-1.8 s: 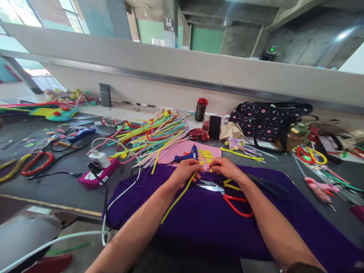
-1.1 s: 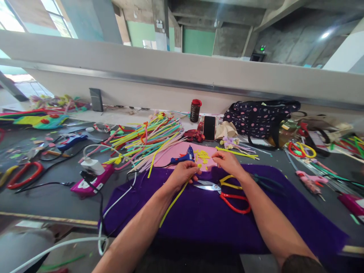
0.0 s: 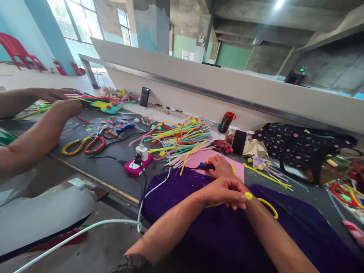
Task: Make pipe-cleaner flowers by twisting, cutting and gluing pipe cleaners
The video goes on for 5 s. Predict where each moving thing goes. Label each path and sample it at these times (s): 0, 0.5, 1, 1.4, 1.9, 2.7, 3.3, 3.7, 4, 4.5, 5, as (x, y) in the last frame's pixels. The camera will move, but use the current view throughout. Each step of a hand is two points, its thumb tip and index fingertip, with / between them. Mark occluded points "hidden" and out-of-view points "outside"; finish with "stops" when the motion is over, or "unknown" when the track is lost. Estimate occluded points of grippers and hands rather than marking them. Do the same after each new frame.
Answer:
yellow pipe cleaner with coiled tip: (225, 202) (223, 205) (226, 201) (203, 181) (210, 176) (218, 171) outside (164, 221) (193, 222) (227, 208) (240, 230)
blue hot glue gun: (206, 166) (211, 164) (233, 161) (265, 171) (269, 179) (283, 176) (301, 174) (309, 176) (312, 172) (319, 170) (326, 170)
left hand: (250, 199)/(247, 199) (250, 202)/(249, 203) (250, 205)/(251, 205) (216, 148)/(217, 154) (202, 150)/(199, 149) (222, 171)/(216, 174) outside (183, 223)/(181, 223) (208, 225)/(208, 227) (240, 222)/(238, 220) (253, 240)/(245, 249)
right hand: (212, 169)/(210, 161) (217, 168)/(211, 157) (237, 175)/(226, 166) (247, 185)/(239, 179) (238, 188)/(230, 182) (254, 183)/(247, 175) (279, 176)/(287, 170) (291, 173)/(302, 168) (292, 175)/(299, 169) (292, 175)/(297, 168) (295, 174)/(298, 169)

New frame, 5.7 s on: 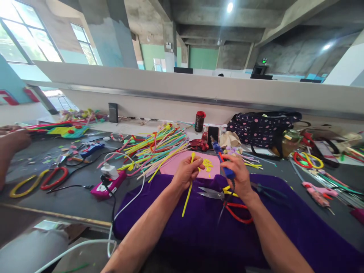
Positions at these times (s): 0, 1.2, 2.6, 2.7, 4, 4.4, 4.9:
yellow pipe cleaner with coiled tip: (190, 187) (192, 192) (209, 183) (216, 184) (197, 198) (195, 191) (196, 190)
blue hot glue gun: (222, 158) (204, 163) (235, 156) (244, 153) (227, 158) (219, 164) (218, 166)
left hand: (202, 159)/(201, 162) (201, 165)/(198, 167) (217, 185)/(219, 193) (218, 194)/(219, 204) (205, 170)/(204, 174) (198, 165)/(199, 167) (199, 166)/(198, 168)
right hand: (225, 170)/(221, 165) (209, 174)/(206, 168) (226, 162)/(227, 160) (234, 158)/(234, 157) (219, 165)/(217, 162) (213, 172)/(211, 172) (212, 174)/(211, 173)

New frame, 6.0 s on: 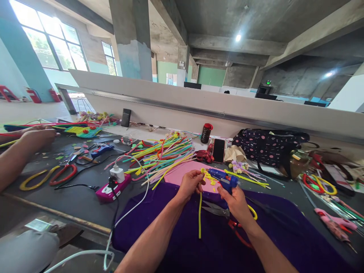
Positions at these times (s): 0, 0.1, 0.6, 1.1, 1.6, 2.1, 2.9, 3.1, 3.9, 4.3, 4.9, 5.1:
yellow pipe cleaner with coiled tip: (201, 203) (200, 203) (202, 203) (205, 204) (207, 209) (213, 209) (210, 201) (211, 200) (209, 192) (210, 185) (202, 201) (201, 202)
blue hot glue gun: (225, 180) (225, 181) (229, 176) (236, 175) (239, 173) (217, 178) (211, 173) (211, 173) (219, 177) (233, 174) (229, 179) (227, 179)
left hand: (206, 174)/(204, 177) (205, 174)/(205, 177) (207, 174)/(205, 176) (211, 177)/(209, 179) (212, 178)/(212, 182) (216, 183)/(215, 186) (209, 177)/(207, 177) (209, 177)/(207, 177) (216, 184)/(215, 183) (204, 172)/(203, 173) (207, 177)/(206, 179) (206, 177)/(205, 176)
right hand: (220, 188)/(219, 189) (219, 188)/(219, 189) (230, 178)/(221, 181) (241, 172)/(229, 173) (242, 174)/(233, 185) (222, 180)/(214, 189) (215, 189)/(211, 189) (215, 188)/(213, 190) (219, 182)/(211, 183) (229, 180)/(223, 177) (224, 184)/(221, 184) (222, 184)/(219, 185)

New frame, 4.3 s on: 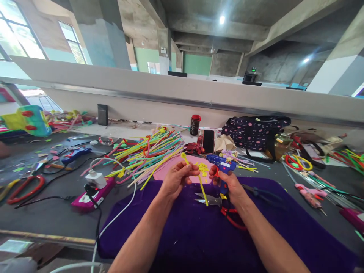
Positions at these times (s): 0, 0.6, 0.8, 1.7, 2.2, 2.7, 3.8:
yellow pipe cleaner with coiled tip: (200, 180) (194, 196) (193, 196) (191, 197) (191, 197) stops
blue hot glue gun: (223, 165) (219, 171) (217, 171) (216, 172) stops
left hand: (193, 166)/(192, 168) (197, 171)/(197, 172) stops
right hand: (219, 172)/(214, 169) (214, 177)/(211, 177) (213, 177)/(210, 178) (211, 178)/(215, 193) stops

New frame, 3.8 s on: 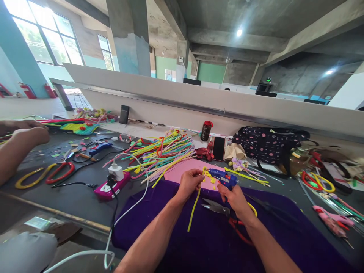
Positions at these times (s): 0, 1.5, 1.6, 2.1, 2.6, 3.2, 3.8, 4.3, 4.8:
yellow pipe cleaner with coiled tip: (196, 200) (181, 191) (178, 191) (189, 197) (199, 202) (206, 204) (208, 208) (205, 205) (197, 206)
blue hot glue gun: (225, 178) (209, 177) (196, 174) hidden hidden (186, 177) stops
left hand: (206, 176)/(205, 175) (187, 161)/(189, 161) (185, 161)/(186, 160) (198, 168)/(198, 168) (209, 174)/(206, 177) (210, 175)/(209, 179) (213, 180)/(211, 186) (214, 179)/(212, 185) (211, 179)/(209, 184)
right hand: (219, 185)/(224, 198) (205, 185)/(205, 180) (195, 183)/(199, 178) (200, 179)/(201, 177) (216, 186)/(219, 189) (217, 179)/(218, 182) (213, 181)/(214, 185) (214, 179)/(214, 183) (215, 179)/(215, 181)

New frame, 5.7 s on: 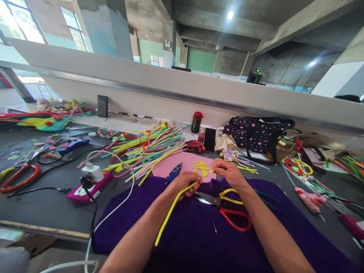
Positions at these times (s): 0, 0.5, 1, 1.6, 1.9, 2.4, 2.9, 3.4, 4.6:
yellow pipe cleaner with coiled tip: (173, 203) (174, 205) (174, 204) (174, 204) (175, 203) (171, 198) (172, 198) (171, 199) (201, 172)
small yellow pipe cleaner snippet: (212, 171) (209, 175) (207, 174) (206, 174) stops
right hand: (214, 170)/(213, 172) (211, 175)/(210, 176) (209, 174)/(209, 176) (208, 174)/(210, 176) (208, 173)/(208, 175) (209, 172)/(205, 162) (207, 175)/(203, 167) (210, 173)/(205, 163) (206, 178)/(203, 169)

